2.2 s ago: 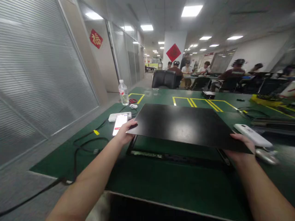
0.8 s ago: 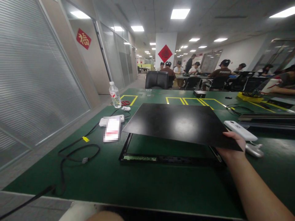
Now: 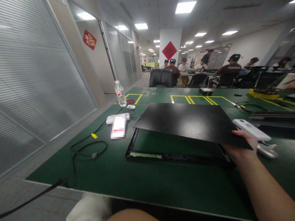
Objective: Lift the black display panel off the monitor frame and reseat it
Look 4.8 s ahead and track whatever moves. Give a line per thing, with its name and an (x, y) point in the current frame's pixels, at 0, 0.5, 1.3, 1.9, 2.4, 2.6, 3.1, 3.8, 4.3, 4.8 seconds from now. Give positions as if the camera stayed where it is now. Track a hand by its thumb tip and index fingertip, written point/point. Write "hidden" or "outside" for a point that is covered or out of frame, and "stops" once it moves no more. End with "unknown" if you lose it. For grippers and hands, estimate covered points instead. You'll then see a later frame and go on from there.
black display panel: (188, 123) (190, 122) (175, 122) (169, 127) (173, 131) stops
right hand: (232, 130)/(230, 118) (233, 131)/(231, 118) (218, 133)/(212, 123) (213, 133)/(212, 129) (218, 132)/(217, 131) (218, 132)/(217, 131) (215, 133)/(214, 132) (212, 134)/(212, 134) stops

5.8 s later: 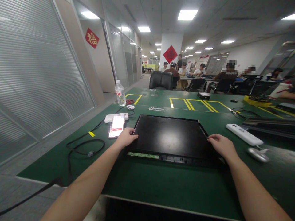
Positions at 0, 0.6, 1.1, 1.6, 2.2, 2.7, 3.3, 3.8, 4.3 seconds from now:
left hand: (138, 136)/(137, 137) (135, 133)/(136, 134) (130, 135)/(135, 134) (130, 135)/(135, 134) (132, 135)/(132, 135) (131, 134)/(132, 136) (132, 131)/(130, 132) (137, 127)/(132, 128) (138, 126)/(133, 125)
right hand: (209, 139)/(207, 140) (209, 139)/(208, 140) (209, 139)/(208, 140) (209, 139)/(207, 140) (211, 141)/(211, 140) (212, 145)/(209, 140) stops

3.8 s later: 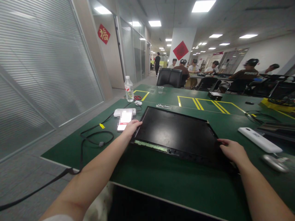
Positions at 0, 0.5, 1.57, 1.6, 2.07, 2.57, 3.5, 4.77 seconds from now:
black display panel: (177, 132) (178, 131) (177, 131) (177, 131) (177, 131) (178, 129) (186, 123) hidden
left hand: (144, 122)/(139, 123) (146, 122)/(141, 120) (149, 123)/(144, 122) (149, 123)/(144, 122) (146, 121)/(143, 120) (148, 125)/(143, 118) (144, 121)/(141, 115) (149, 135)/(150, 130)
right hand: (221, 146)/(216, 141) (221, 147)/(215, 142) (221, 147)/(215, 142) (221, 147)/(215, 142) (220, 147)/(215, 142) (221, 148)/(214, 142) (232, 132)/(223, 126) unknown

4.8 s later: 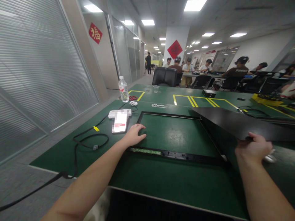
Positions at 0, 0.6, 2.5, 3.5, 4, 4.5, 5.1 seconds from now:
black display panel: hidden (246, 127) (237, 124) (187, 125) (165, 125) (165, 125) (170, 128)
left hand: (145, 135)/(146, 130) (146, 136)/(146, 131) (145, 134)/(146, 131) (138, 120)/(142, 117) (129, 116)/(131, 113) (130, 116)/(131, 112) (137, 120)/(137, 117)

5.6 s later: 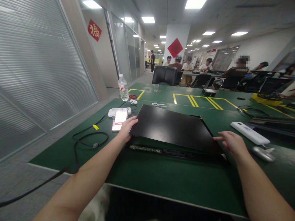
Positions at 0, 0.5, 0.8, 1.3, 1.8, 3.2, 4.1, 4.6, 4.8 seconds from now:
left hand: (140, 120)/(140, 117) (141, 121)/(140, 117) (141, 122)/(141, 118) (141, 122)/(141, 119) (141, 122)/(141, 119) (140, 122)/(140, 118) (141, 123)/(139, 119) (140, 129)/(140, 125) (140, 130)/(140, 126)
right hand: (216, 132)/(219, 133) (213, 134)/(215, 136) (211, 135)/(213, 138) (211, 135)/(214, 138) (212, 135)/(214, 138) (212, 135)/(215, 138) (214, 136)/(215, 138) stops

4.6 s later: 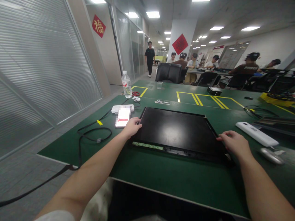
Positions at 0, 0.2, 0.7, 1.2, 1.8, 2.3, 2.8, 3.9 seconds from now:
left hand: (143, 126)/(142, 122) (143, 127)/(142, 123) (143, 127)/(142, 125) (143, 127)/(142, 125) (137, 126)/(139, 122) (136, 127)/(136, 127) (136, 127)/(136, 127) (142, 120)/(138, 119)

